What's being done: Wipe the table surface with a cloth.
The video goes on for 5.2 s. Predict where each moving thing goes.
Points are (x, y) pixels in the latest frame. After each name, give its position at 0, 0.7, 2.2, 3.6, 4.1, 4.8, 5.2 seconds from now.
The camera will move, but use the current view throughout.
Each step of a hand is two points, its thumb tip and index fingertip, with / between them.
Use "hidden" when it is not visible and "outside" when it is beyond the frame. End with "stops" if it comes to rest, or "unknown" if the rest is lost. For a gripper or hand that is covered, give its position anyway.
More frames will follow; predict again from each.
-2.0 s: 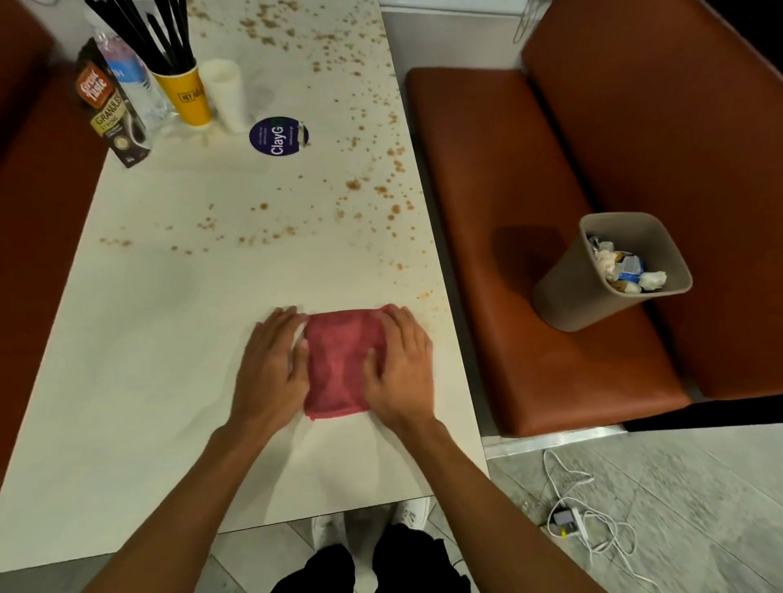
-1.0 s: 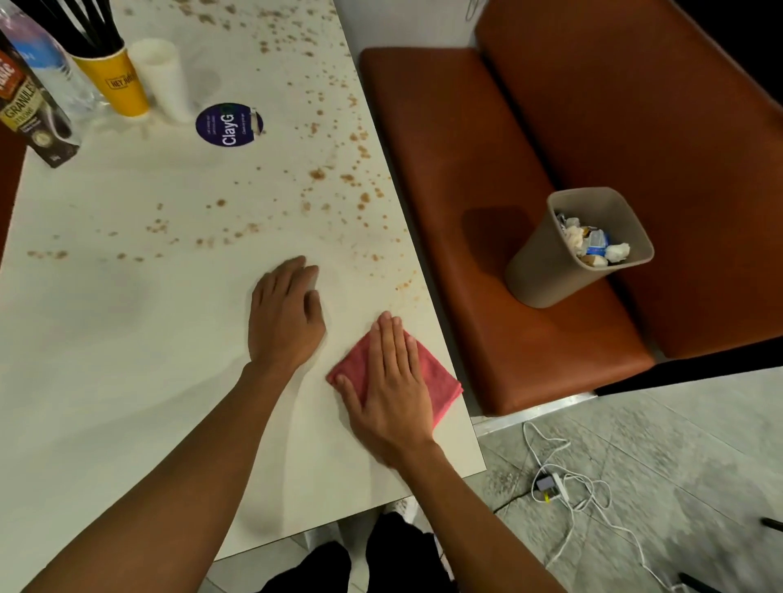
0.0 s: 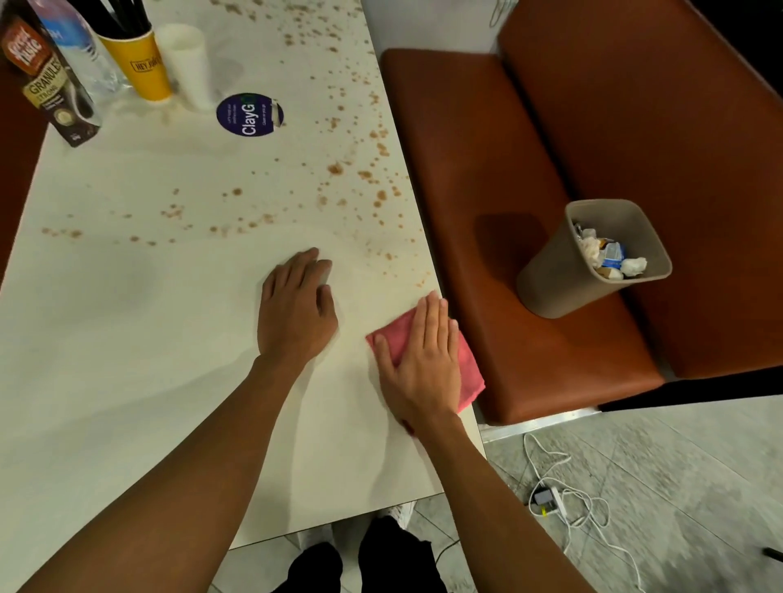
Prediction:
pink folded cloth: (426, 361) (403, 362) (407, 308) (395, 313) (401, 304) (378, 296) (403, 279)
left hand: (317, 292)/(322, 266) (317, 293)/(321, 266) (310, 287)/(307, 255) (308, 286)/(307, 255) (297, 284)/(302, 258) (298, 286)/(300, 259) (313, 267)/(312, 240)
right hand: (385, 333)/(434, 300) (352, 348)/(393, 300) (361, 284)/(403, 252) (346, 315)/(360, 265) (353, 302)/(368, 253) (327, 291)/(343, 245) (365, 258)/(397, 224)

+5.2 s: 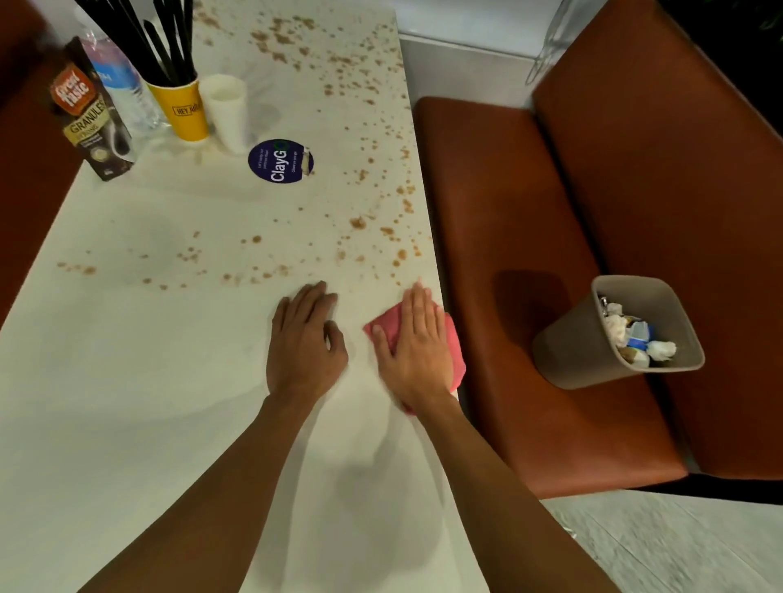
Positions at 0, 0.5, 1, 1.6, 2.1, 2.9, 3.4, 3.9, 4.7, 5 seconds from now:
pink folded cloth: (416, 350) (414, 362) (420, 349) (409, 316) (405, 323) (396, 318) (396, 350) (377, 363) (274, 402) (303, 369)
left hand: (324, 327)/(327, 297) (325, 328)/(329, 298) (324, 327)/(330, 299) (320, 326)/(327, 295) (324, 326)/(327, 293) (319, 326)/(326, 294) (306, 329)/(319, 303) (265, 345)/(273, 320) (156, 366)/(175, 338) (98, 368)/(115, 341)
right hand: (379, 325)/(416, 290) (372, 349)/(405, 302) (388, 334)/(418, 290) (368, 289)/(405, 259) (362, 310)/(390, 267) (350, 301)/(374, 261) (350, 347)/(360, 299) (328, 364)/(336, 313) (216, 407)/(241, 347) (246, 345)/(286, 301)

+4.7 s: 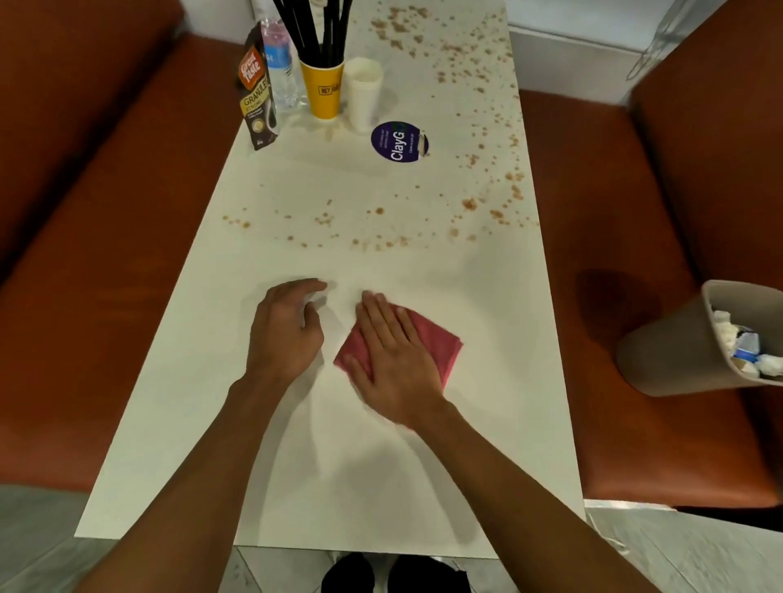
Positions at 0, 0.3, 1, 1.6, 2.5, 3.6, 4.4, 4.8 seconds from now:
pink folded cloth: (399, 355) (422, 330) (496, 328) (524, 311) (527, 268) (520, 274) (518, 268) (512, 276)
left hand: (307, 309)/(323, 287) (265, 304)/(277, 284) (323, 298)/(343, 275) (423, 276)/(436, 258) (451, 251)/(443, 227) (450, 254)/(443, 229) (449, 253)/(442, 230) (429, 254)/(429, 228)
right hand: (353, 352)/(372, 303) (376, 302)/(410, 268) (459, 289)/(498, 269) (493, 272)/(533, 255) (508, 233)/(541, 218) (492, 256)/(509, 225) (486, 252)/(497, 220) (475, 262)/(486, 228)

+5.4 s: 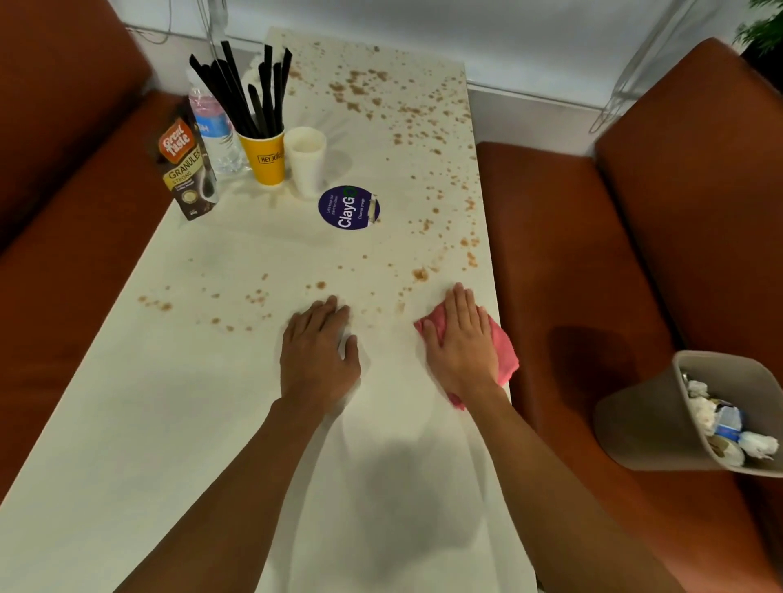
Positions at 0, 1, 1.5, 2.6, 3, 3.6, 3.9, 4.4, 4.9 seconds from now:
pink folded cloth: (466, 351) (440, 334) (448, 350) (429, 321) (438, 342) (389, 362) (421, 374) (415, 336) (390, 326)
left hand: (349, 338)/(343, 311) (357, 333)/(345, 304) (357, 332)/(345, 301) (340, 340)/(340, 307) (297, 343)/(290, 315) (294, 350)/(291, 314) (296, 353)/(292, 318) (291, 345)/(292, 317) (295, 339)/(295, 310)
right hand: (429, 320)/(456, 288) (399, 320)/(416, 281) (405, 341)/(417, 297) (386, 296)/(412, 265) (395, 312)/(426, 283) (345, 333)/(374, 299) (376, 347)/(404, 309) (372, 307)/(399, 276) (348, 303)/(371, 271)

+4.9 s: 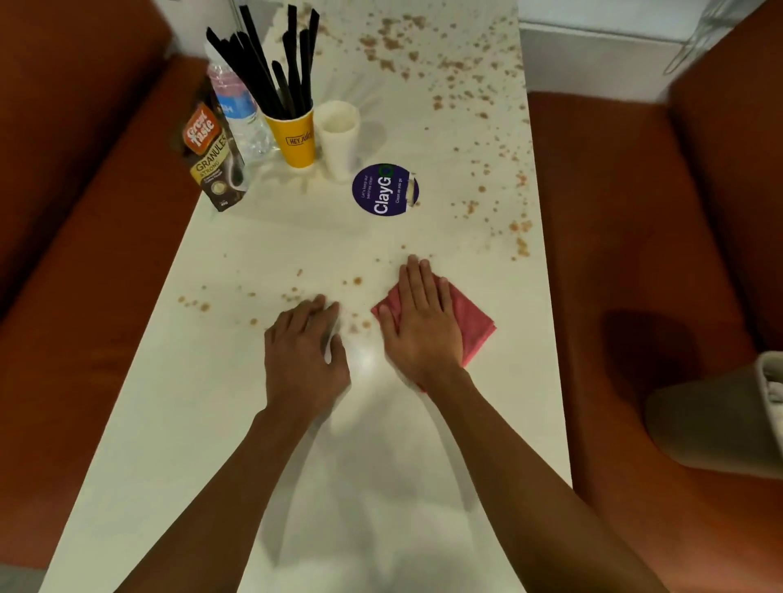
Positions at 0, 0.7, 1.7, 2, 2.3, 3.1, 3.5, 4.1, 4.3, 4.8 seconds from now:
pink folded cloth: (433, 328) (426, 380) (410, 331) (421, 335) (406, 346) (379, 359) (362, 357) (389, 349) (357, 331) (331, 343)
left hand: (334, 343)/(333, 310) (309, 343)/(305, 310) (298, 331)/(297, 297) (297, 330)/(297, 297) (300, 334)/(297, 298) (288, 338)/(287, 306) (285, 340)/(285, 307) (272, 338)/(275, 307) (267, 342)/(272, 311) (232, 328)/(228, 292)
right hand: (388, 304)/(412, 266) (378, 359)/(408, 311) (367, 298)/(405, 266) (378, 314)/(401, 272) (360, 332)/(377, 287) (333, 352)/(345, 303) (315, 349)/(328, 300) (342, 331)/(360, 286) (307, 309)/(336, 270) (281, 325)/(305, 280)

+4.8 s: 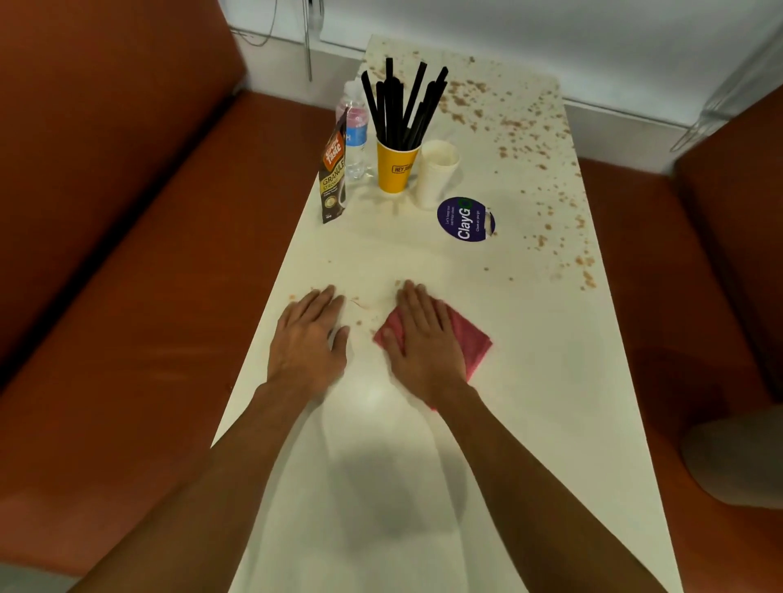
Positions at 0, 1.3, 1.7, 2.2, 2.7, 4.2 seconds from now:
pink folded cloth: (433, 347) (423, 338) (417, 328) (420, 353) (419, 367) (395, 334)
left hand: (344, 326)/(336, 294) (342, 328)/(337, 295) (340, 328)/(336, 293) (335, 330)/(338, 294) (302, 327)/(312, 297) (308, 335)/(308, 299)
right hand: (390, 326)/(408, 288) (383, 325)/(389, 287) (376, 312)/(385, 276) (379, 352)/(379, 308) (375, 355)/(381, 313) (350, 308)/(375, 275)

